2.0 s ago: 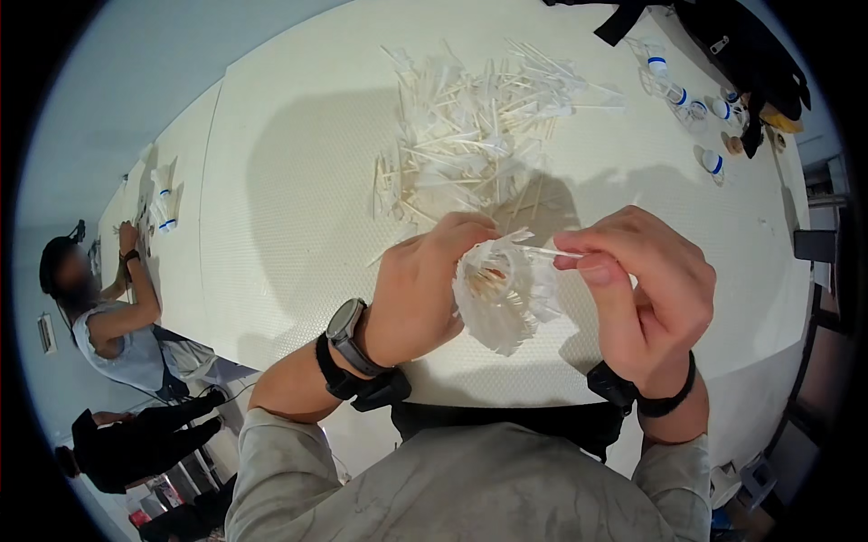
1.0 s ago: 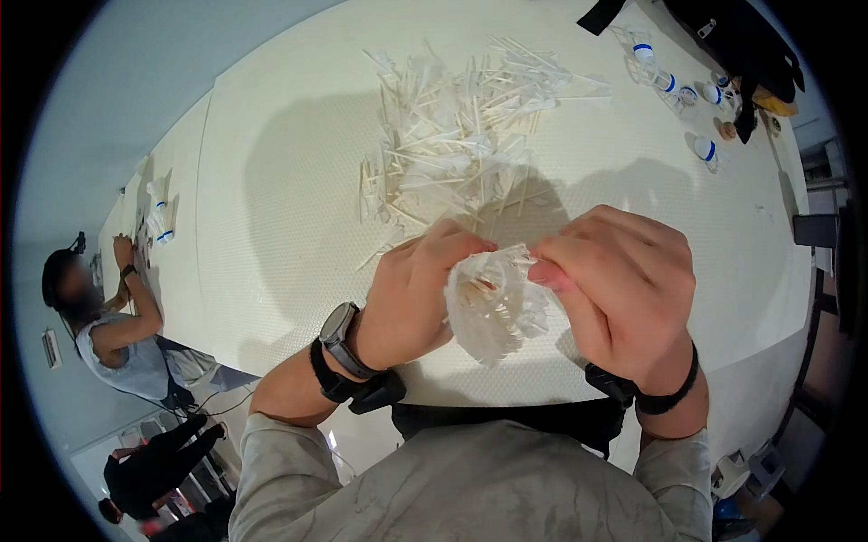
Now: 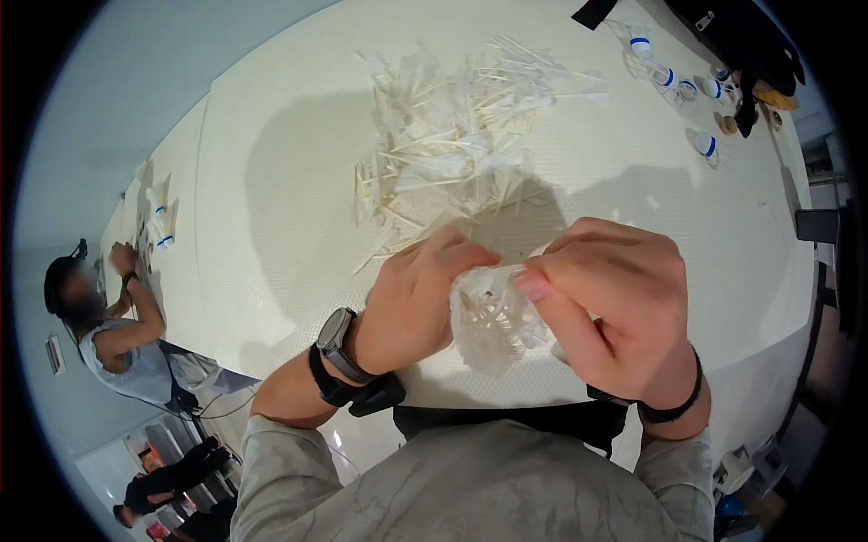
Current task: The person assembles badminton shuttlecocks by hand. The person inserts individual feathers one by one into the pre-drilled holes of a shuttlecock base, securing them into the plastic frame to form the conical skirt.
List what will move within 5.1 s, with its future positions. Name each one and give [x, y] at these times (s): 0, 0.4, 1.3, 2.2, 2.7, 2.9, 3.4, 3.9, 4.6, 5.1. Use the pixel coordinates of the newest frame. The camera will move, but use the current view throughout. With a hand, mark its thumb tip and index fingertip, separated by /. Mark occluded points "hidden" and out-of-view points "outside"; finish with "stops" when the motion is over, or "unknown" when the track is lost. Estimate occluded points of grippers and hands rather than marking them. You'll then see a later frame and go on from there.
feathered shuttlecock with blue band: [495, 318] [491, 319] [504, 302] [621, 176] outside stops
shuttlecock base with white plastic frame: [659, 75] [659, 75] [659, 75] [659, 75] [659, 75] [659, 75] [659, 75] [629, 90] [406, 242] [408, 248]
left hand: [461, 287]/[485, 253] [470, 289]/[492, 253] [471, 300]/[496, 260] [436, 245]/[431, 207] [440, 248]/[436, 209] [420, 217]/[425, 208] [426, 227]/[431, 219] [424, 224]/[420, 200] [441, 254]/[429, 204] [445, 245]/[424, 192]
right hand: [548, 283]/[551, 281] [537, 287]/[549, 284] [533, 281]/[537, 262] [651, 164]/[640, 170] [705, 105]/[666, 83] [655, 108]/[632, 109] [660, 117]/[673, 72] [619, 110]/[628, 79] [525, 182]/[514, 168] [502, 191]/[492, 180]

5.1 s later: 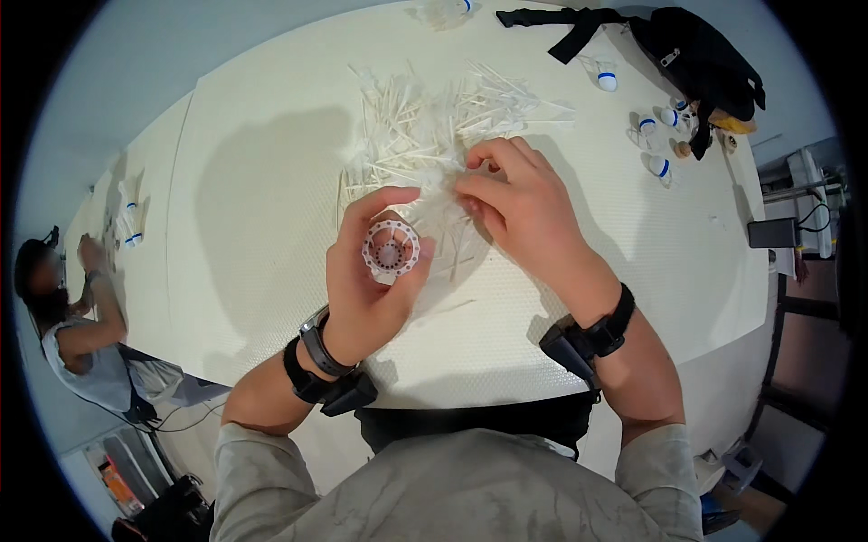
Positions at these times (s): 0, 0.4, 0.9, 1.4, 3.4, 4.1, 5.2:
shuttlecock base with white plastic frame: [391, 249] [391, 250] [390, 247] [386, 237] [440, 290] [444, 293] [449, 294]
white feather: hidden hidden hidden [445, 223] [495, 260] [496, 263] [481, 262]
left hand: [423, 249]/[408, 199] [426, 243]/[416, 211] [425, 238]/[413, 227] [424, 234]/[414, 223] [482, 323]/[468, 270] [486, 333]/[474, 279] [486, 335]/[475, 286]
right hand: [473, 204]/[466, 193] [477, 206]/[470, 199] [475, 201]/[473, 194] [474, 220]/[467, 207] [486, 257]/[489, 251] [492, 261]/[494, 253] [480, 265]/[482, 256]

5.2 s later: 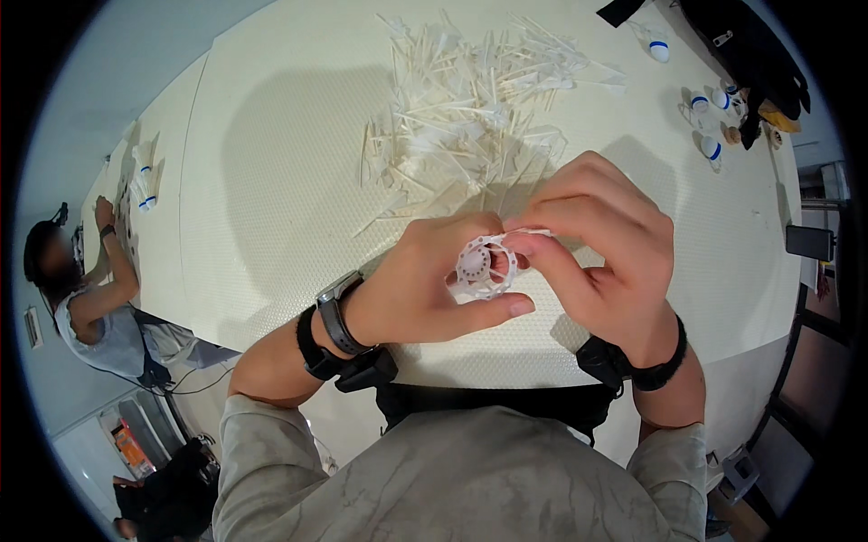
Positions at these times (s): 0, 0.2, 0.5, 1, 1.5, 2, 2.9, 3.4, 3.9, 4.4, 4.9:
white feather: [525, 232] [523, 223] [520, 226] [521, 233] [526, 234] [530, 225] [522, 244] [523, 234] [522, 234] [518, 236] [546, 250]
left hand: [521, 315]/[513, 258] [522, 312]/[517, 254] [515, 310]/[517, 253] [521, 316]/[513, 254] [525, 319]/[511, 262] [523, 319]/[511, 260] [524, 323]/[510, 267] [522, 311]/[501, 257] [515, 320]/[505, 260] [519, 325]/[505, 265] [504, 271]/[485, 215]
right hand: [524, 235]/[528, 224] [527, 231]/[533, 224] [523, 234]/[524, 226] [520, 240]/[523, 230] [518, 235]/[522, 230] [526, 234]/[522, 226] [523, 246]/[515, 235] [521, 238]/[520, 229] [523, 239]/[529, 233] [521, 240]/[524, 235] [541, 251]/[553, 226]

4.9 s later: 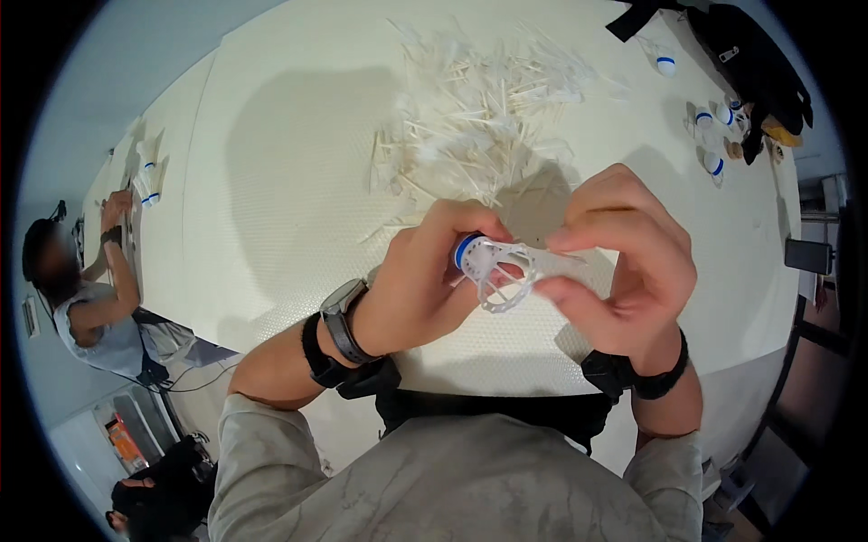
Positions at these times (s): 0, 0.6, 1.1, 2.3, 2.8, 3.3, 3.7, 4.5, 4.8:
shuttlecock base with white plastic frame: [496, 271] [507, 283] [516, 279] [455, 246] [439, 240] [463, 255] [445, 250] [431, 238] [412, 217]
white feather: [551, 263] [563, 294] [572, 277] [478, 214] [461, 200] [489, 220] [458, 213] [447, 200] [419, 174]
white feather: hidden hidden hidden hidden hidden hidden hidden [595, 120] [497, 232]
left hand: [508, 283]/[492, 228] [501, 265]/[506, 237] [506, 265]/[515, 243] [462, 260]/[460, 231] [456, 260]/[451, 224] [474, 274]/[478, 251] [476, 262]/[466, 245] [473, 252]/[456, 239] [483, 239]/[460, 216]
right hand: [546, 265]/[560, 242] [545, 273]/[547, 259] [552, 263]/[551, 249] [526, 248]/[528, 231] [671, 123]/[675, 112] [619, 126]/[610, 111] [618, 137]/[613, 132] [616, 137]/[606, 116] [508, 242]/[514, 226]

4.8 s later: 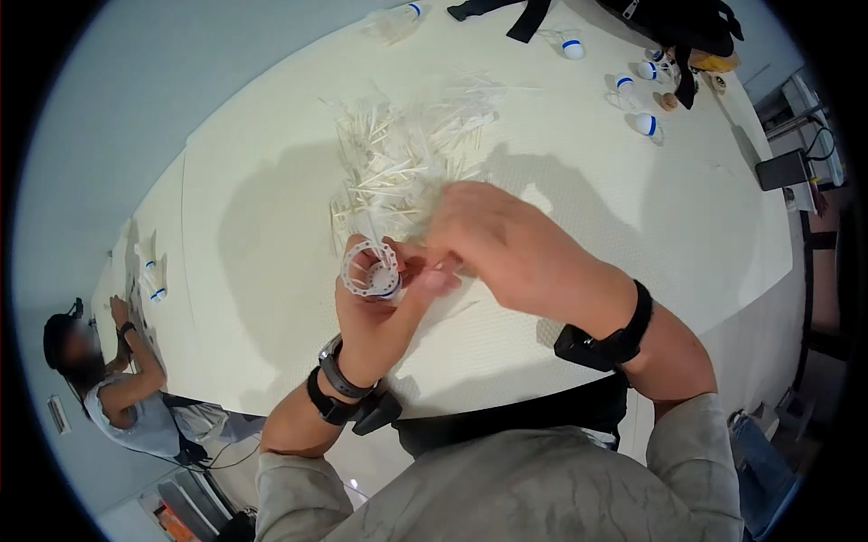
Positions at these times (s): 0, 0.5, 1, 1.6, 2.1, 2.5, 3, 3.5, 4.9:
shuttlecock base with white plastic frame: [370, 270] [347, 288] [349, 305] [361, 319] [376, 311] [434, 293] [444, 299] stops
white feather: [366, 233] [335, 254] [335, 270] [391, 319] [381, 279] [438, 249] [455, 257] [455, 260] [469, 259]
white feather: [441, 263] [445, 225] [464, 242] [478, 254] [473, 249] [489, 251] [493, 245] [494, 253] [484, 251]
left hand: [434, 271]/[409, 258] [406, 271]/[376, 274] [420, 287]/[378, 283] [432, 299]/[389, 292] [426, 292]/[396, 281] [459, 310]/[425, 249] [462, 317]/[436, 263] [466, 322]/[435, 258] [466, 315]/[444, 259]
right hand: [452, 269]/[448, 255] [454, 281]/[435, 205] [451, 278]/[435, 227] [461, 290]/[430, 227] [473, 260]/[463, 241] [504, 246]/[496, 233] [511, 239]/[499, 227] [509, 246]/[501, 235] [486, 270]/[486, 251]

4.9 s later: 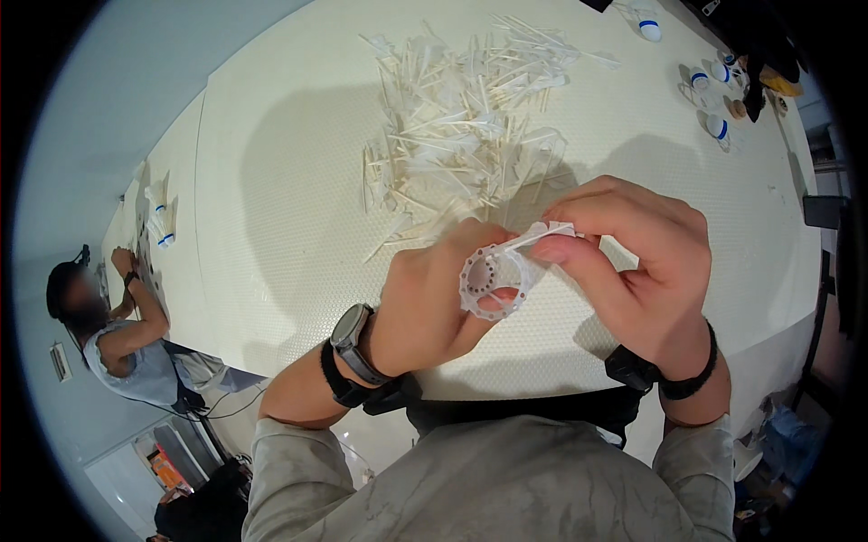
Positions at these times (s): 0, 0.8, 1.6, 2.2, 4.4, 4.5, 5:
shuttlecock base with white plastic frame: [492, 282] [495, 289] [494, 284] [390, 218] [479, 264] [482, 264] [487, 270]
white feather: [555, 230] [536, 252] [526, 247] hidden hidden hidden hidden
left hand: [511, 297]/[500, 231] [508, 306]/[501, 240] [499, 299]/[498, 240] [428, 213]/[416, 206] [489, 288]/[483, 221] [491, 290]/[486, 222] [495, 296]/[491, 221]
right hand: [553, 253]/[559, 232] [547, 255]/[552, 237] [538, 255]/[539, 241] [529, 242]/[514, 242] [571, 213]/[568, 204] [568, 219]/[563, 209] [578, 217]/[566, 204]

